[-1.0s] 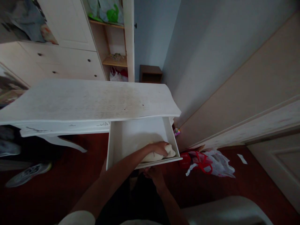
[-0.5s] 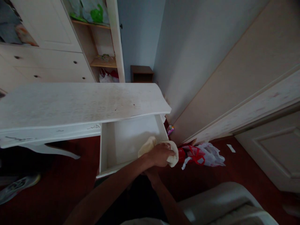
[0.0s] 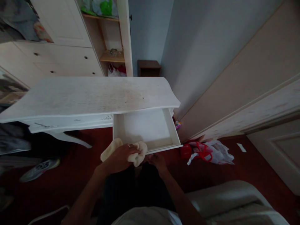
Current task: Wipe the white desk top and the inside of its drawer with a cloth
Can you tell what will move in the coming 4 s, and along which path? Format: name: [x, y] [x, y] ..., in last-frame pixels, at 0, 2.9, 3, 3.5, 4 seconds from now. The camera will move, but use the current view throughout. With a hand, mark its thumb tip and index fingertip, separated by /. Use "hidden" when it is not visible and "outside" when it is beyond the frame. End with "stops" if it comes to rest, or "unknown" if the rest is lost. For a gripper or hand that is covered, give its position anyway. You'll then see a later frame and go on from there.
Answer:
cream cloth: [126, 152] hidden [112, 203] [115, 190] [111, 185]
white desk drawer: [146, 131] [147, 133] [147, 133] [146, 130] [143, 119]
right hand: [148, 156]/[148, 155] [150, 155]/[150, 156] [152, 154]/[150, 155] [151, 148]/[150, 149] [145, 126]/[146, 128]

